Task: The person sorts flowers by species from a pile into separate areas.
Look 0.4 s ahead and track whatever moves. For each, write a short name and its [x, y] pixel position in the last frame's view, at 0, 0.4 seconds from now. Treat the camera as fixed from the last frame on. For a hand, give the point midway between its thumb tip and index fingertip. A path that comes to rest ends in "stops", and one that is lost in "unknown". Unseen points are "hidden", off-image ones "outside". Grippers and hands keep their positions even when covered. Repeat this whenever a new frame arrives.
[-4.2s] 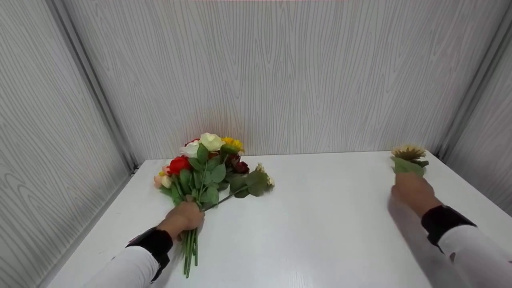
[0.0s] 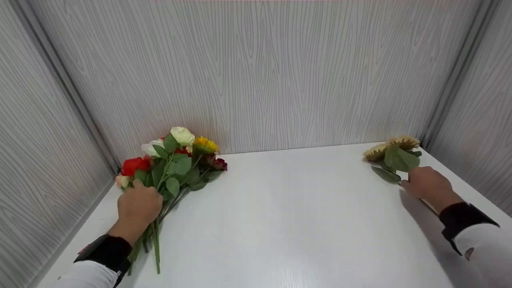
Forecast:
left hand: [148, 196] [151, 183]
right hand: [403, 183] [392, 179]

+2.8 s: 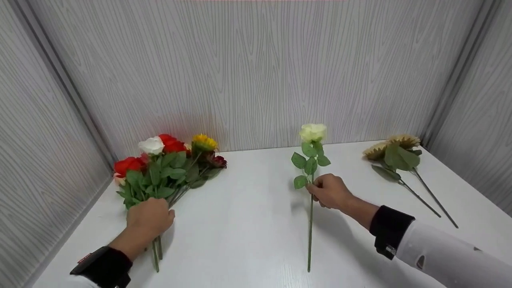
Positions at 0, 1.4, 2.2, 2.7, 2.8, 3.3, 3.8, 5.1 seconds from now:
cream rose: [311, 174] [317, 181] [315, 185] stops
white rose: [155, 170] [208, 171] [275, 196] [288, 187] [291, 184] [320, 171] [327, 175] [333, 173]
red rose: [138, 185] [138, 185] [138, 185] [138, 185] [138, 185] [138, 185] [138, 185] [179, 177]
left hand: [166, 213] [200, 211] [259, 237] [267, 237] [263, 238] [203, 213] [160, 227] [178, 212]
right hand: [307, 188] [315, 192] [263, 224] [274, 222] [278, 217] [307, 198] [327, 195] [326, 194]

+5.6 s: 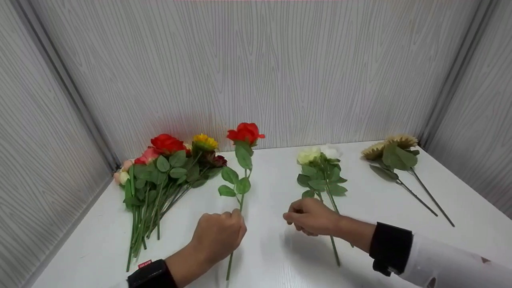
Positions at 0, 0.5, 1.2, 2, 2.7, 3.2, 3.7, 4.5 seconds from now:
red rose: [244, 183] [281, 189] [316, 170] [325, 176] stops
red flower with small bud: hidden hidden hidden hidden [161, 172] [168, 167] [185, 162] [264, 174]
left hand: [234, 221] [273, 231] [202, 217] [153, 221] [158, 218] [155, 206] [174, 198] [244, 217]
right hand: [283, 215] [273, 218] [314, 186] [327, 192] [327, 191] [328, 190] [324, 189] [264, 208]

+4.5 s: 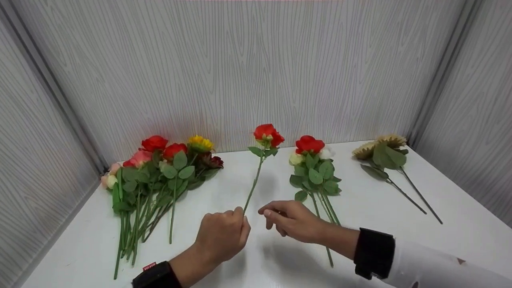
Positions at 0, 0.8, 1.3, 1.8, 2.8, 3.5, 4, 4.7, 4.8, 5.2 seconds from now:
red flower with small bud: [257, 176] [271, 182] [271, 181] [288, 175] [299, 186] stops
red rose: [175, 179] [175, 179] [175, 179] [175, 179] [175, 179] [192, 171] [234, 173] [274, 179] [271, 176] [284, 170]
left hand: [238, 220] [261, 237] [259, 239] [232, 235] [171, 227] [186, 212] [223, 221] [254, 237] [250, 236] [216, 216]
right hand: [258, 210] [263, 215] [266, 213] [291, 200] [309, 207] [305, 208] [269, 216] [264, 219] [266, 217] [281, 204]

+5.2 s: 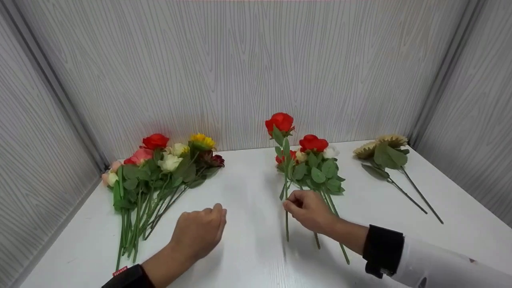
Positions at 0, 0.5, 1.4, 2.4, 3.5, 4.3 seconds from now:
red rose: [286, 169] [309, 169] [309, 174] stops
yellow sunflower: [196, 155] [196, 155] [191, 161] [183, 139] [328, 146] [392, 141]
left hand: [217, 214] [158, 199] [158, 215] [169, 182] [279, 222] [177, 190]
right hand: [282, 203] [316, 195] [321, 192] [320, 187] [298, 192] [387, 166]

